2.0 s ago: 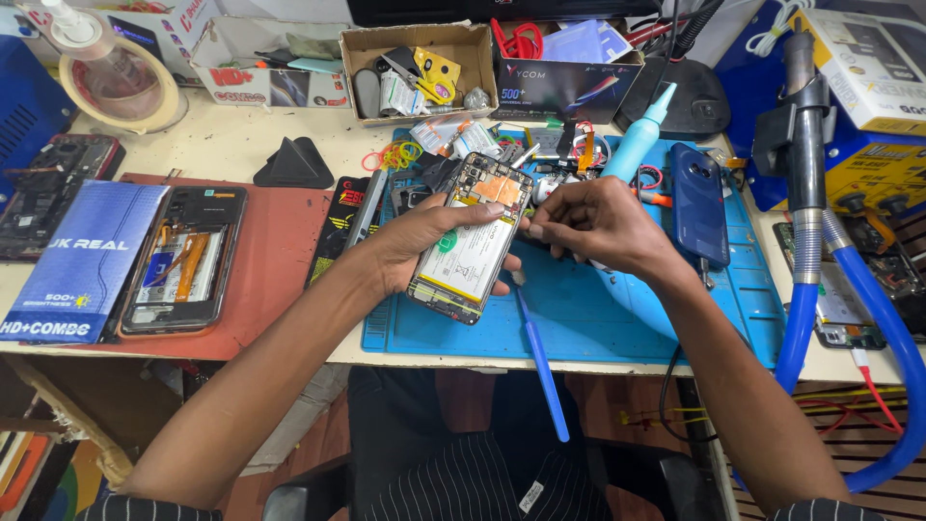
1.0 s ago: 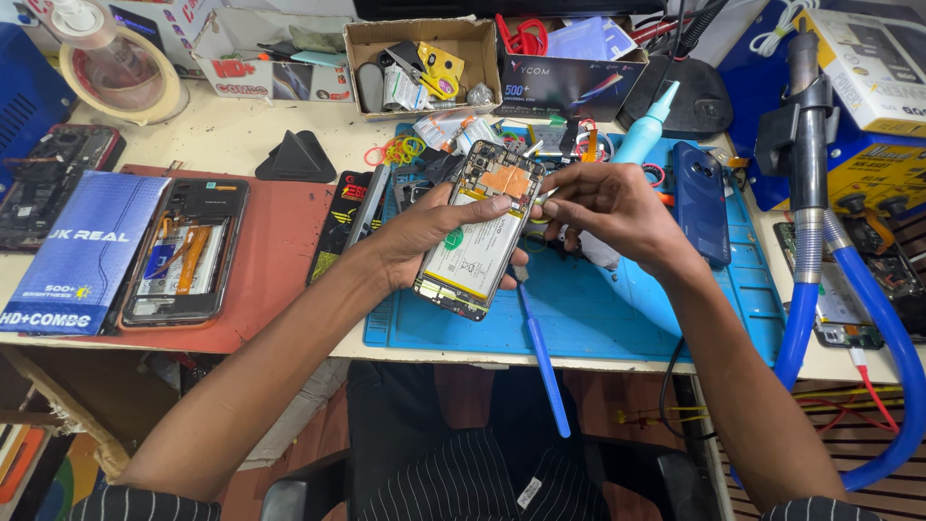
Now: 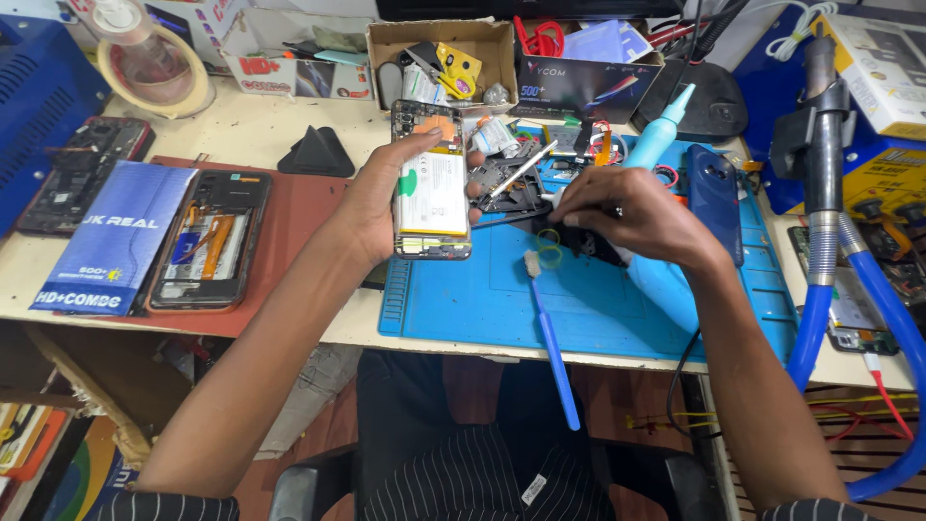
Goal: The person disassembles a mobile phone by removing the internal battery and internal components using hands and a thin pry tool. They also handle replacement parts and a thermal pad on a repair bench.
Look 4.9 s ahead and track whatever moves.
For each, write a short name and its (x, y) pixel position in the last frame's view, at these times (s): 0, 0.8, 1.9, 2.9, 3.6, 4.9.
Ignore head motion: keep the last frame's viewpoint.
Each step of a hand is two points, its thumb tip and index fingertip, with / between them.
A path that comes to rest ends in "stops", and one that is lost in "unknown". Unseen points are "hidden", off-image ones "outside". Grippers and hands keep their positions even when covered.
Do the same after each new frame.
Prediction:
opened phone with exposed battery: (430, 181) (419, 202) (484, 184) (535, 216) (528, 224) (526, 227)
black motherboard cover with thermal pad: (502, 185) (481, 178) (547, 202) (554, 153) (538, 176) (536, 174)
left hand: (431, 134)/(457, 135) (431, 155)/(447, 182) (521, 180)/(518, 153) (497, 130)/(574, 155) (493, 135)/(561, 141) (528, 156)/(557, 137)
right hand: (569, 229)/(557, 219) (479, 181)/(491, 149) (578, 203)/(564, 174) (583, 173)/(591, 162) (568, 205)/(552, 190) (539, 222)/(550, 194)

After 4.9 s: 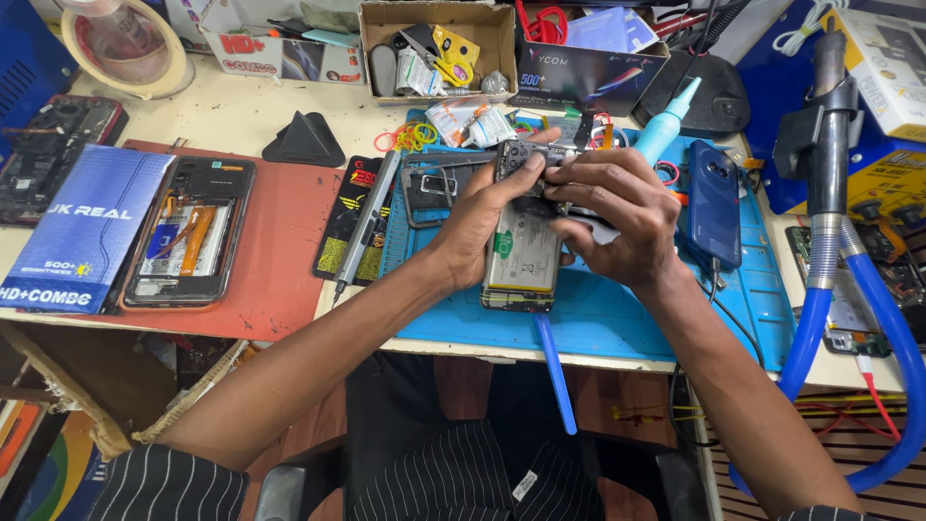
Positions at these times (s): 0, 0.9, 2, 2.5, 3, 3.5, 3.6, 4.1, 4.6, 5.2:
opened phone with exposed battery: (525, 227) (535, 238) (519, 226) (485, 231) (501, 249) (485, 222) (495, 239) (501, 277) (462, 226) (507, 308)
black motherboard cover with thermal pad: (538, 174) (548, 201) (536, 183) (499, 189) (519, 208) (499, 178) (516, 198) (541, 240) (490, 182) (560, 291)
yellow-green rubber band: hidden hidden hidden (550, 265) (566, 208) (695, 124) (713, 119) (561, 211) (551, 208) (564, 246)
left hand: (530, 154)/(559, 133) (523, 146)/(579, 127) (549, 169)/(567, 148) (511, 174)/(533, 184) (528, 190)/(544, 199) (517, 163)/(523, 177) (533, 184)/(526, 177) (568, 250)/(552, 147) (508, 168)/(522, 163) (581, 294)/(584, 303)
right hand: (540, 223)/(552, 195) (581, 177)/(585, 201) (593, 165)/(583, 174) (564, 272)/(552, 261) (572, 205)/(572, 197) (707, 132)/(702, 129) (724, 111)/(702, 88) (559, 241)/(553, 207) (659, 226)/(620, 252) (575, 196)/(579, 230)

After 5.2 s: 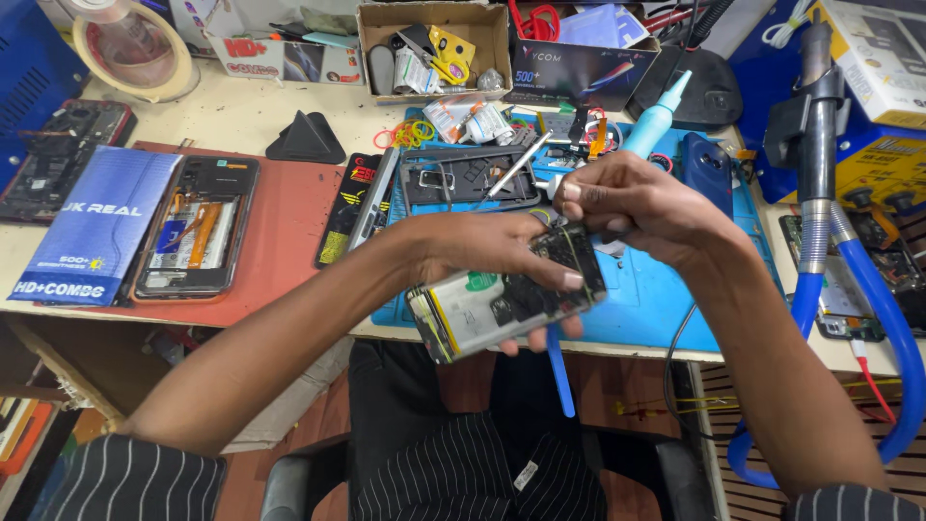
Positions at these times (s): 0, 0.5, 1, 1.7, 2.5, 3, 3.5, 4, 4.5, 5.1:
opened phone with exposed battery: (506, 292) (484, 219) (513, 260) (504, 221) (513, 241) (515, 243) (516, 248) stops
black motherboard cover with thermal pad: (557, 275) (515, 182) (564, 237) (530, 185) (534, 196) (536, 199) (534, 205) (534, 214) (531, 210) (522, 210)
yellow-green rubber band: (561, 232) (560, 179) (584, 216) (542, 157) (544, 171) (546, 173) (544, 177) (544, 183) (538, 174) (530, 172)
left hand: (577, 277)/(581, 288) (537, 168)/(548, 180) (571, 234)/(590, 246) (547, 167)/(563, 167) (503, 158)/(577, 160) (511, 151)/(570, 163) (510, 151)/(570, 167) (530, 165)/(568, 181) (520, 167)/(569, 173) (539, 176)/(558, 167)
right hand: (572, 183)/(576, 218) (647, 234)/(650, 265) (596, 197)/(590, 186) (586, 198)/(578, 185) (584, 189)/(589, 177) (589, 193)/(592, 182) (587, 192)/(589, 181) (569, 189)/(575, 180) (562, 185)/(565, 174) (577, 186)/(581, 171)

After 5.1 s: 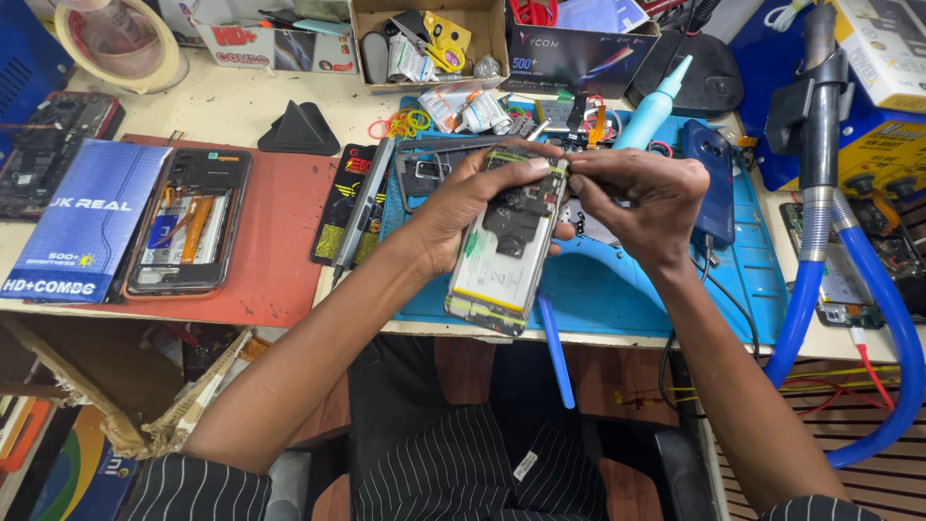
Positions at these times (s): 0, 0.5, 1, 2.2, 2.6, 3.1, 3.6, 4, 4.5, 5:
opened phone with exposed battery: (506, 242) (510, 255) (503, 199) (491, 203) (478, 202) (522, 242) (517, 241) (493, 214) (510, 245) (494, 260)
black motherboard cover with thermal pad: (519, 200) (525, 212) (489, 160) (501, 161) (493, 156) (568, 210) (557, 206) (525, 171) (563, 205) (545, 232)
yellow-green rubber band: (527, 159) (525, 174) (471, 132) (508, 131) (501, 121) (593, 197) (578, 183) (553, 146) (592, 184) (567, 218)
yellow-green rubber band: hidden hidden hidden (543, 180) (695, 143) (584, 163) (559, 199) (556, 200) (562, 227) (534, 233)
left hand: (537, 164)/(556, 155) (551, 174)/(555, 170) (493, 116)/(503, 94) (515, 188)/(535, 189) (493, 180)/(510, 189) (562, 251)/(568, 180) (558, 248)/(566, 191) (523, 204)/(524, 218) (548, 227)/(556, 251) (540, 257)/(522, 266)
right hand: (575, 174)/(579, 158) (577, 181)/(582, 172) (567, 179)/(548, 169) (550, 186)/(542, 188) (755, 139)/(737, 148) (645, 213)/(581, 171) (611, 248)/(562, 208) (619, 260)/(594, 273) (584, 264)/(572, 269) (583, 270)/(556, 251)

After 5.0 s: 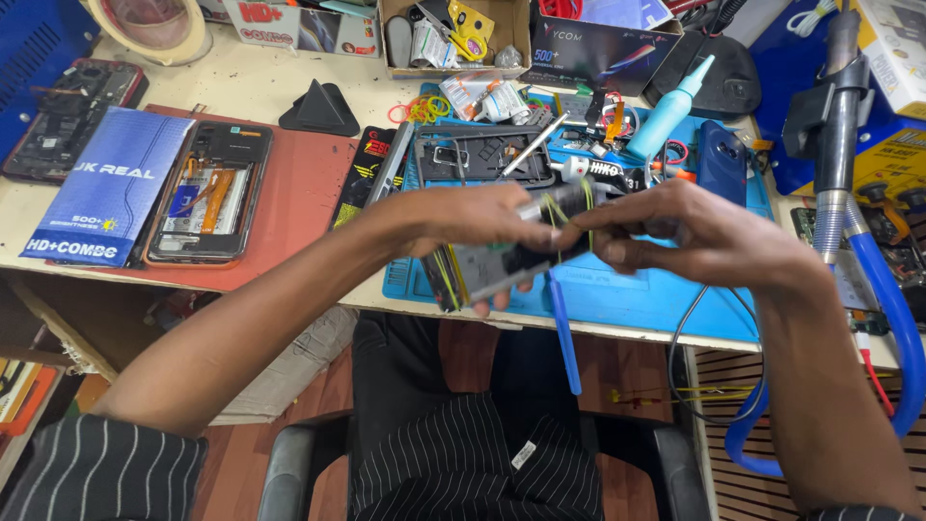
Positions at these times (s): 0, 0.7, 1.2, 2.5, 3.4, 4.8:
opened phone with exposed battery: (514, 246) (543, 201) (582, 210) (550, 164) (460, 172) (496, 188)
black motherboard cover with thermal pad: (566, 220) (575, 161) hidden (504, 140) (446, 218) (462, 230)
yellow-green rubber band: (589, 207) (588, 143) hidden (482, 128) (437, 242) (444, 254)
yellow-green rubber band: (556, 220) (589, 204) (579, 211) (524, 149) (448, 206) (469, 222)
left hand: (561, 243)/(540, 254) (569, 208)/(569, 213) (559, 242)/(564, 177) (434, 67)/(544, 107) (485, 163)/(497, 145) (511, 235)/(547, 200)
right hand: (603, 258)/(575, 240) (744, 134)/(657, 217) (793, 153)/(608, 200) (597, 173)/(569, 133) (595, 185)/(579, 167) (461, 108)/(455, 100)

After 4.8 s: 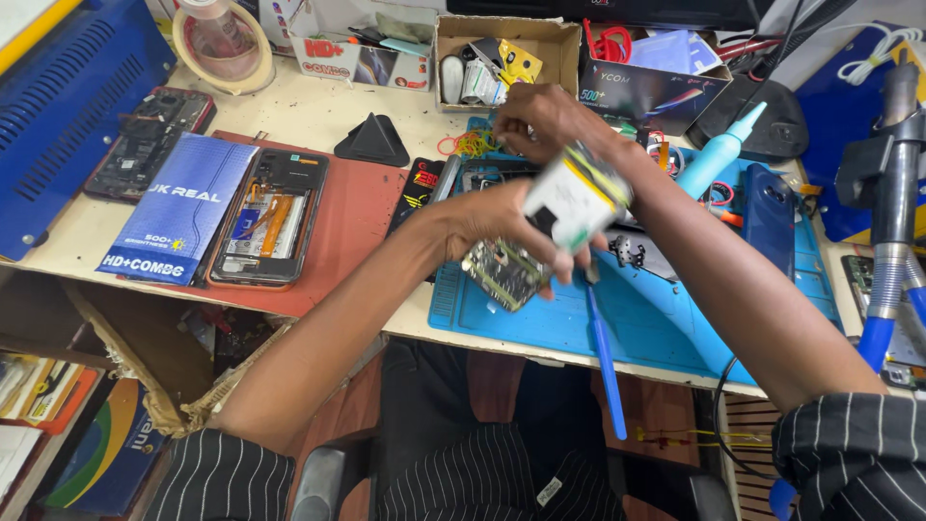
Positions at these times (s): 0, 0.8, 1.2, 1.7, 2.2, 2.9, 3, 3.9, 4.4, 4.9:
opened phone with exposed battery: (547, 227) (510, 160) (538, 193) (551, 211) (565, 217) (562, 209) (562, 206) (568, 219) (579, 258) (564, 200)
black motherboard cover with thermal pad: (511, 265) (507, 204) (521, 239) (526, 253) (540, 257) (532, 250) (533, 247) (549, 261) (540, 290) (532, 244)
yellow-green rubber band: (492, 287) (505, 232) (512, 262) (514, 275) (527, 278) (515, 272) (518, 269) (538, 284) (520, 303) (516, 265)
yellow-green rubber band: (518, 258) (513, 199) (528, 230) (532, 248) (548, 248) (536, 246) (538, 243) (555, 250) (552, 286) (539, 233)
yellow-green rubber band: hidden (578, 165) (592, 206) (635, 176) (610, 212) (617, 206) (611, 206) (618, 207) (642, 185) (631, 232)
yellow-green rubber band: hidden (574, 173) (584, 218) (578, 237) (590, 216) (577, 242) (566, 283) (518, 469) stops
left hand: (561, 274)/(596, 241) (555, 169)/(549, 136) (578, 217)/(578, 185) (584, 241)/(596, 200) (603, 203)/(608, 200) (577, 223)/(587, 185) (582, 211)/(587, 192) (599, 206)/(612, 205) (612, 272)/(603, 232) (595, 191)/(585, 169)
right hand: (509, 145)/(504, 137) (594, 179)/(591, 177) (616, 211)/(612, 207) (650, 188)/(649, 186) (626, 214)/(622, 217) (624, 209)/(623, 210) (622, 209)/(621, 212) (640, 207)/(629, 211) (686, 186)/(628, 182) (690, 278)/(663, 290)

